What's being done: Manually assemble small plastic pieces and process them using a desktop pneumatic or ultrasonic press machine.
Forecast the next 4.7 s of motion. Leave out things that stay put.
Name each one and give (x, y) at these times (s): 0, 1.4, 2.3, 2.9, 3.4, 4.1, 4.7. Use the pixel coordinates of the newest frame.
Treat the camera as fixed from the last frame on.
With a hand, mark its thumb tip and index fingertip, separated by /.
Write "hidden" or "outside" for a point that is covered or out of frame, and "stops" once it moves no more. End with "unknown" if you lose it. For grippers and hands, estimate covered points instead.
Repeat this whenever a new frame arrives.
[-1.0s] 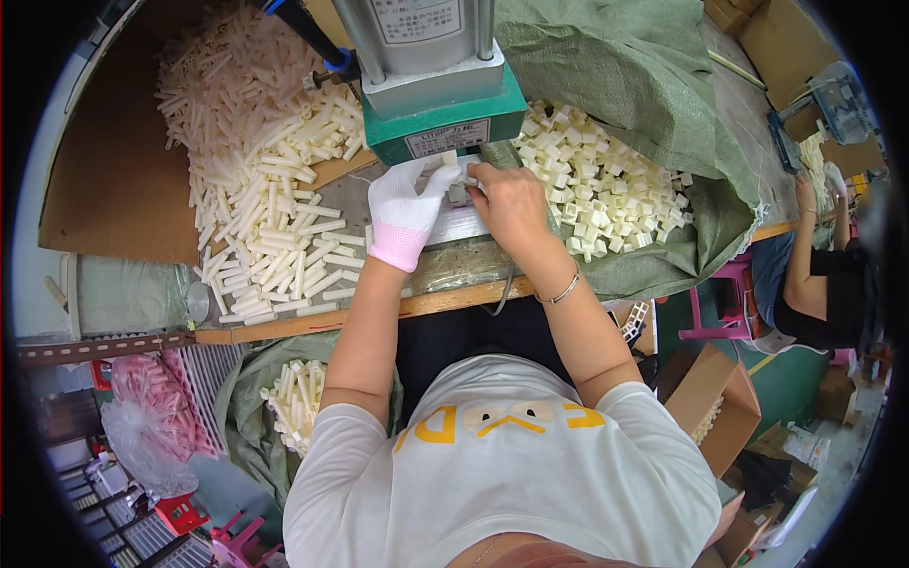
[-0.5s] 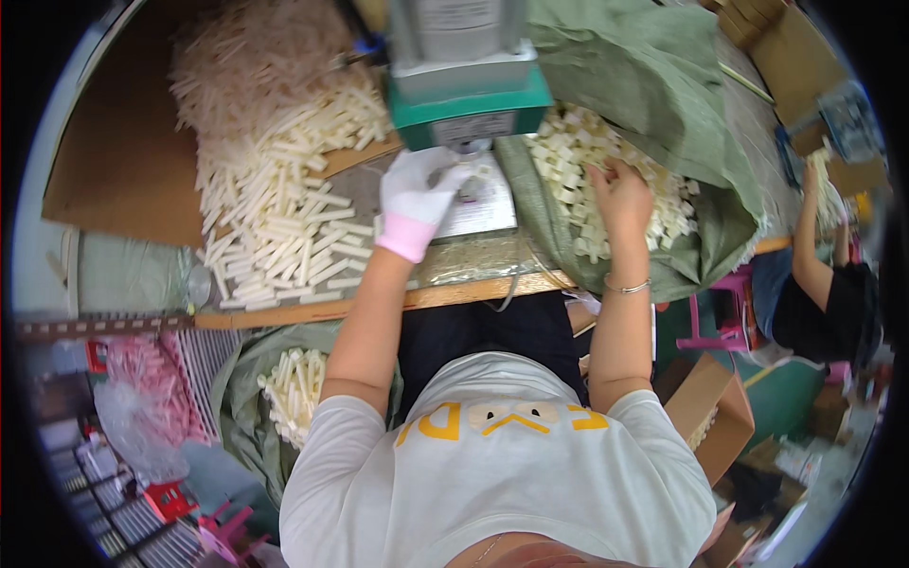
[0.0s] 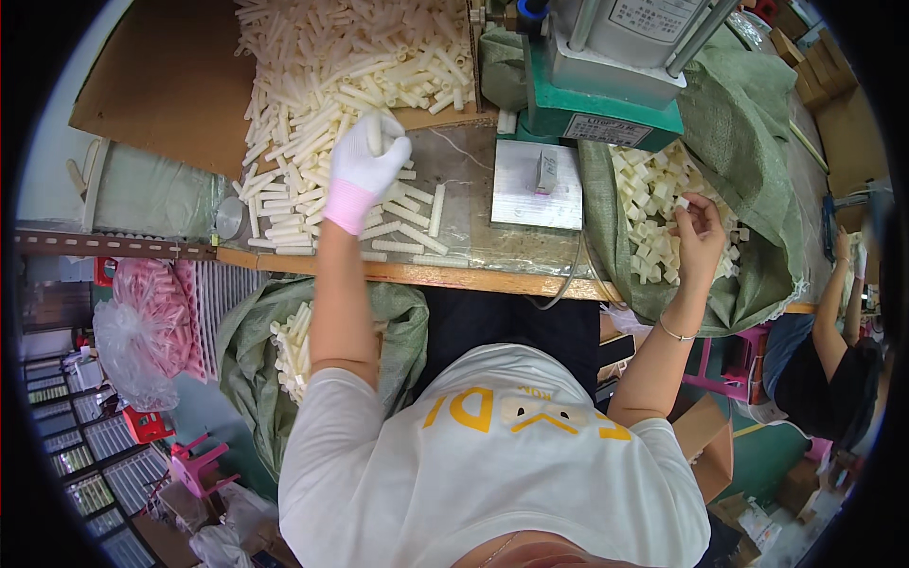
cream plastic connector: (682, 203) (557, 159) (506, 149) hidden hidden hidden hidden
cream plastic tubes: hidden (522, 148) (455, 123) hidden hidden hidden hidden
cream plastic tubes: hidden hidden hidden (430, 144) (525, 148) (492, 163) hidden
left hand: (405, 138)/(403, 135) (547, 156)/(541, 143) (475, 132)/(476, 129) (423, 167)/(409, 157) (547, 158)/(540, 143) (518, 177)/(504, 169) (361, 195)/(363, 184)
right hand: (679, 207)/(685, 196) (562, 161)/(561, 184) (664, 237)/(670, 223) (575, 184)/(577, 163) (566, 183)/(565, 167) (657, 251)/(668, 240) (675, 226)/(685, 211)

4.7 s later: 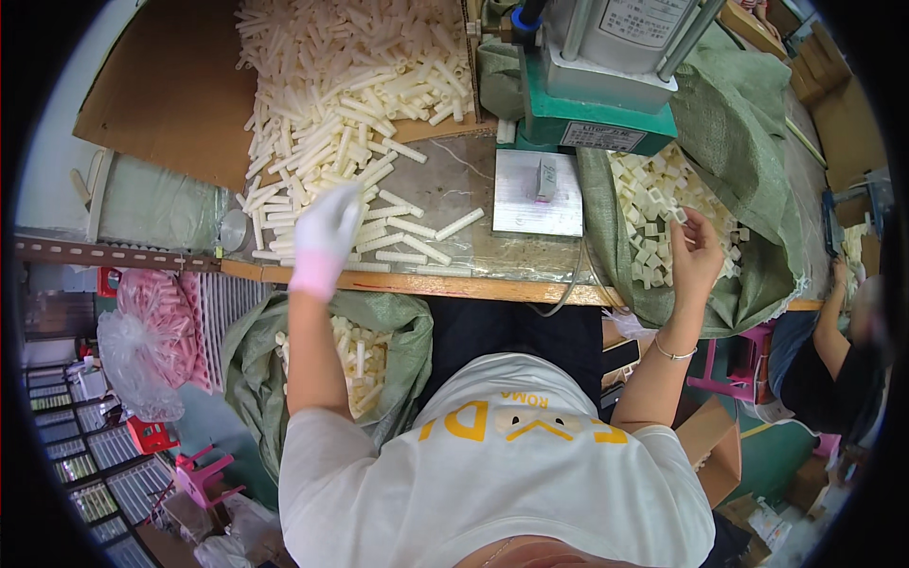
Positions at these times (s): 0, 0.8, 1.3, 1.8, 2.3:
cream plastic connector: (677, 214) (555, 178) (556, 178) hidden hidden
cream plastic tubes: hidden (538, 153) (530, 159) (376, 151) hidden
cream plastic connector: hidden hidden hidden (667, 223) (547, 185)
left hand: (356, 210)/(358, 199) (547, 165)/(536, 148) (548, 171)/(531, 160) (396, 154)/(398, 155) (459, 215)/(463, 201)
right hand: (670, 225)/(679, 209) (560, 191)/(564, 173) (633, 217)/(641, 210) (660, 232)/(667, 223) (568, 192)/(573, 172)

